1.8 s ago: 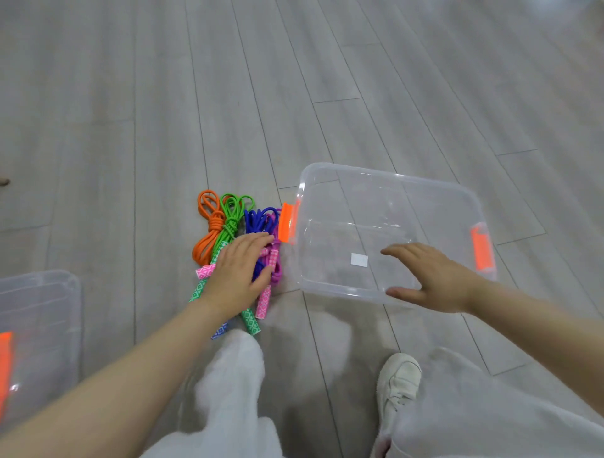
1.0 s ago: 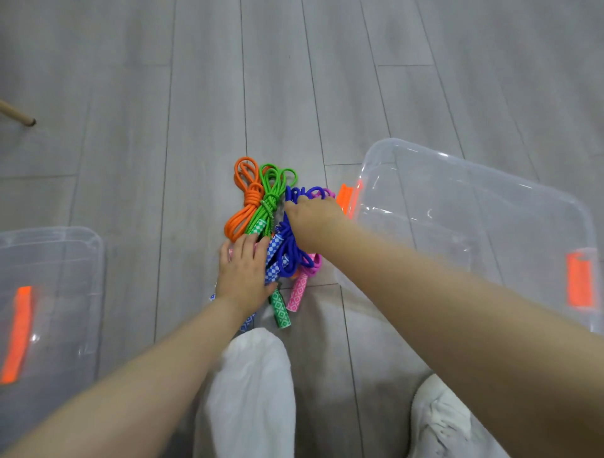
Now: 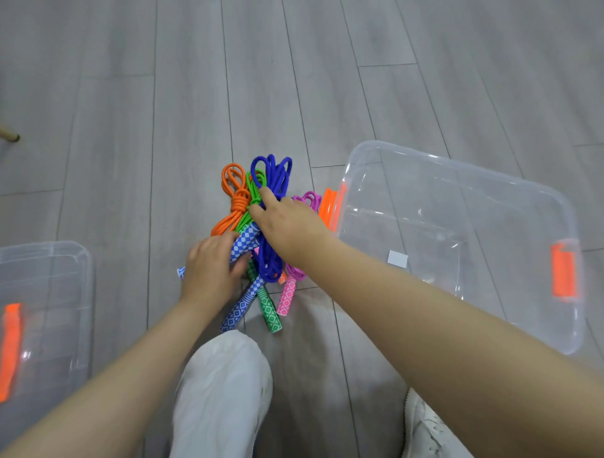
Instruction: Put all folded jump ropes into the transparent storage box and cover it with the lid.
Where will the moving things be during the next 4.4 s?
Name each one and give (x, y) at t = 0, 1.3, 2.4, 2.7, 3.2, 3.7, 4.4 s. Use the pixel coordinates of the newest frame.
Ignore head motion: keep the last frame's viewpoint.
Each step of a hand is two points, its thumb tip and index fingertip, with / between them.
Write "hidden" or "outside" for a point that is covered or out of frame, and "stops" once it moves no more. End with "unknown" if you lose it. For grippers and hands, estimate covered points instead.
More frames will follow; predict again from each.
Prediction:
blue jump rope: (260, 227) (422, 233) (414, 220) (411, 222) (418, 219) stops
left hand: (246, 252)/(239, 244) (372, 230)/(381, 216) (384, 240)/(401, 223) (378, 239)/(392, 221) (385, 248)/(401, 223) (269, 194)/(260, 170) (271, 245)/(259, 236)
right hand: (269, 218)/(259, 203) (456, 243)/(457, 233) (447, 238)/(444, 226) (436, 253)/(435, 232) (433, 242)/(422, 223) (353, 196)/(336, 174) (279, 235)/(274, 216)

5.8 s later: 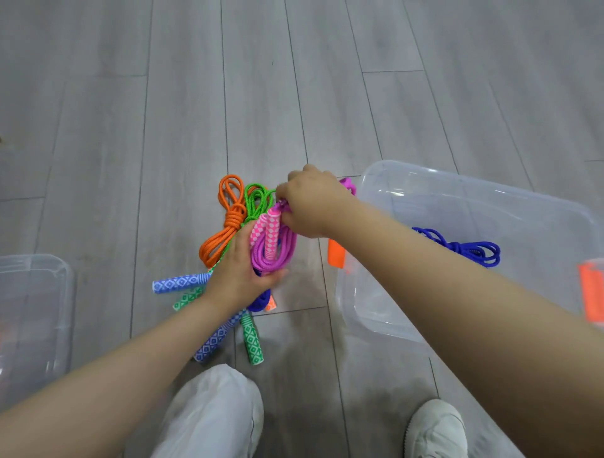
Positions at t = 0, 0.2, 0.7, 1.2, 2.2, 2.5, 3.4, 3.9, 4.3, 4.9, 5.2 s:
pink jump rope: (274, 236) (287, 213) (419, 236) (473, 275) (457, 306) (439, 320) (427, 320) (437, 319) stops
green jump rope: (253, 212) (253, 212) (253, 212) (253, 212) (253, 212) (253, 212) (253, 212) (253, 212) (253, 212) (243, 248) (250, 255)
left hand: (290, 272)/(262, 220) (287, 247)/(272, 201) (395, 257)/(398, 210) (429, 270)/(439, 244) (401, 301)/(410, 284) (394, 323)/(395, 290) (364, 315)/(371, 307) (372, 224)/(382, 203) (225, 234)/(220, 220) (233, 269)/(227, 249) (234, 268)/(236, 246)
right hand: (282, 203)/(280, 194) (296, 175)/(293, 165) (441, 240)/(441, 214) (446, 281)/(450, 256) (474, 322)/(473, 314) (457, 333)/(458, 322) (456, 328)/(439, 312) (451, 245)/(431, 229) (305, 220)/(287, 200) (261, 245)/(245, 215) (275, 250)/(262, 228)

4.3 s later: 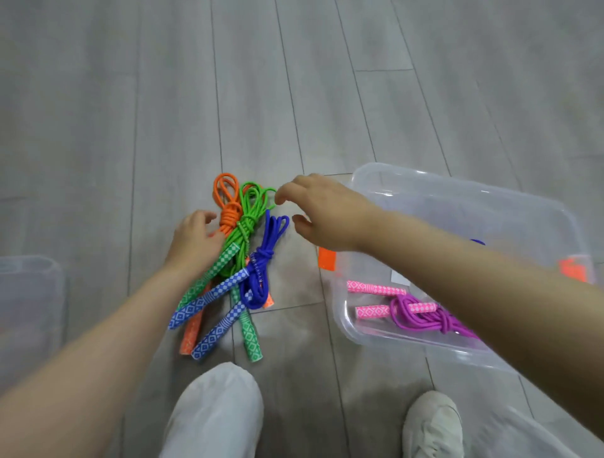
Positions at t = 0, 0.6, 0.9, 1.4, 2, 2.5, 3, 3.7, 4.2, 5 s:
green jump rope: (236, 246) (235, 246) (243, 253) (243, 271) (238, 235) (310, 211) (423, 232) (431, 270) (419, 277) (418, 278)
left hand: (219, 233)/(213, 219) (228, 268)/(221, 248) (229, 266)/(230, 245) (241, 291)/(228, 261) (224, 260)/(221, 250) (268, 223)/(268, 196) (397, 240)/(396, 214) (387, 265)/(394, 250) (382, 264)/(390, 246) (383, 227)/(392, 190)
right hand: (299, 217)/(280, 198) (256, 243)/(239, 214) (269, 248)/(256, 227) (277, 267)/(272, 254) (278, 222)/(264, 209) (374, 207)/(365, 198) (467, 269)/(468, 243) (472, 279)/(469, 266) (463, 290)/(452, 275) (450, 248)/(440, 230)

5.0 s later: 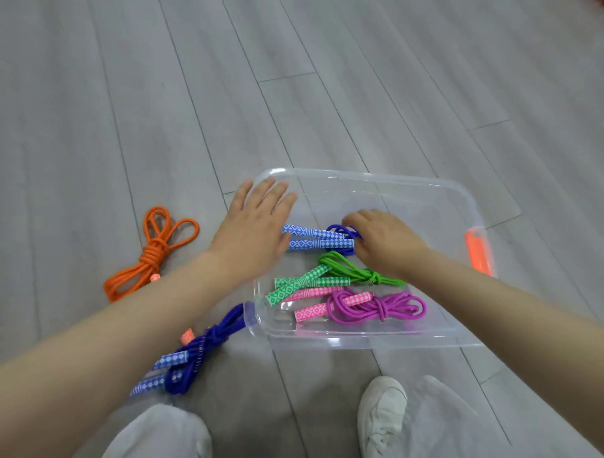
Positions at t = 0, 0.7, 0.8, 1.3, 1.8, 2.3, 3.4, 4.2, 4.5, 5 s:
blue jump rope: (187, 364) (187, 364) (187, 364) (183, 363) (146, 337) (160, 247) (356, 308) (346, 313) (348, 312) (351, 311)
left hand: (284, 232)/(287, 195) (166, 330)/(162, 320) (169, 354)/(164, 336) (160, 387)/(166, 366) (127, 359)/(119, 359) (133, 270)/(126, 271) (328, 317)/(326, 301) (312, 311)/(318, 292) (305, 303)/(315, 295) (290, 257)/(304, 240)
right hand: (355, 238)/(346, 223) (186, 277)/(173, 261) (192, 294)/(183, 276) (214, 326)/(207, 317) (175, 319)/(176, 302) (205, 240)/(207, 218) (387, 312)/(376, 296) (372, 315)/(365, 293) (381, 312)/(373, 301) (339, 245)/(331, 236)

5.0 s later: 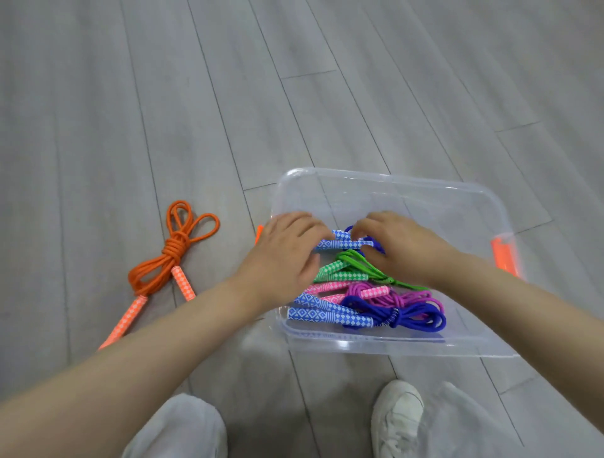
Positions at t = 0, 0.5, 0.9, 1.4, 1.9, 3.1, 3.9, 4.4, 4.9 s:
orange jump rope: (164, 263) (164, 263) (160, 263) (188, 263) (201, 275) (286, 181) (377, 253) (373, 256) (369, 253)
left hand: (313, 256)/(327, 239) (180, 268)/(159, 252) (187, 292)/(136, 267) (203, 294)/(164, 255) (178, 318)/(165, 290) (232, 194)/(230, 175) (343, 262)/(345, 241) (325, 274)/(334, 236) (310, 273)/(322, 241)
right hand: (362, 246)/(353, 237) (220, 224)/(206, 209) (183, 255)/(167, 237) (198, 254)/(192, 240) (226, 266)/(223, 254) (337, 206)/(340, 178) (415, 271)/(411, 247) (413, 271)/(400, 251) (412, 283)/(397, 247)

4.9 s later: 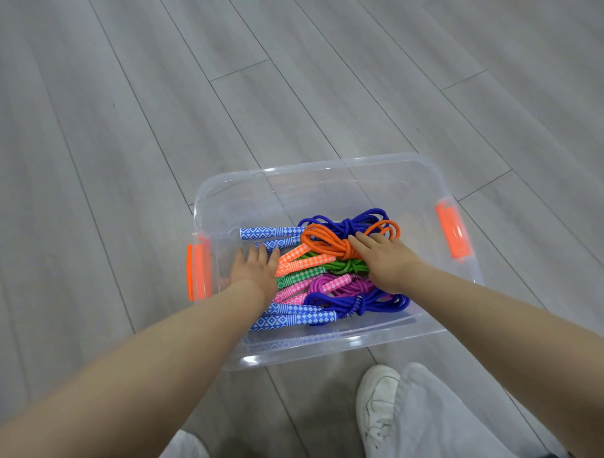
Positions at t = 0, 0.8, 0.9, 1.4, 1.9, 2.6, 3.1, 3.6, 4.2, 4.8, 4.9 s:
left hand: (266, 277)/(275, 242) (252, 263)/(258, 220) (216, 254)/(216, 207) (74, 336)/(48, 306) outside (84, 400)/(101, 392) (93, 400)/(99, 382) (20, 401)/(30, 371) outside (133, 193)/(125, 104) (190, 184)/(189, 109)
right hand: (372, 265)/(352, 231) (334, 244)/(304, 212) (303, 242)/(274, 212) (107, 299)/(77, 271) (110, 338)/(99, 310) (150, 350)/(135, 326) (154, 352)/(141, 346) (114, 327)/(99, 324) (15, 186)/outside (576, 240)/outside (562, 272)/(583, 222)

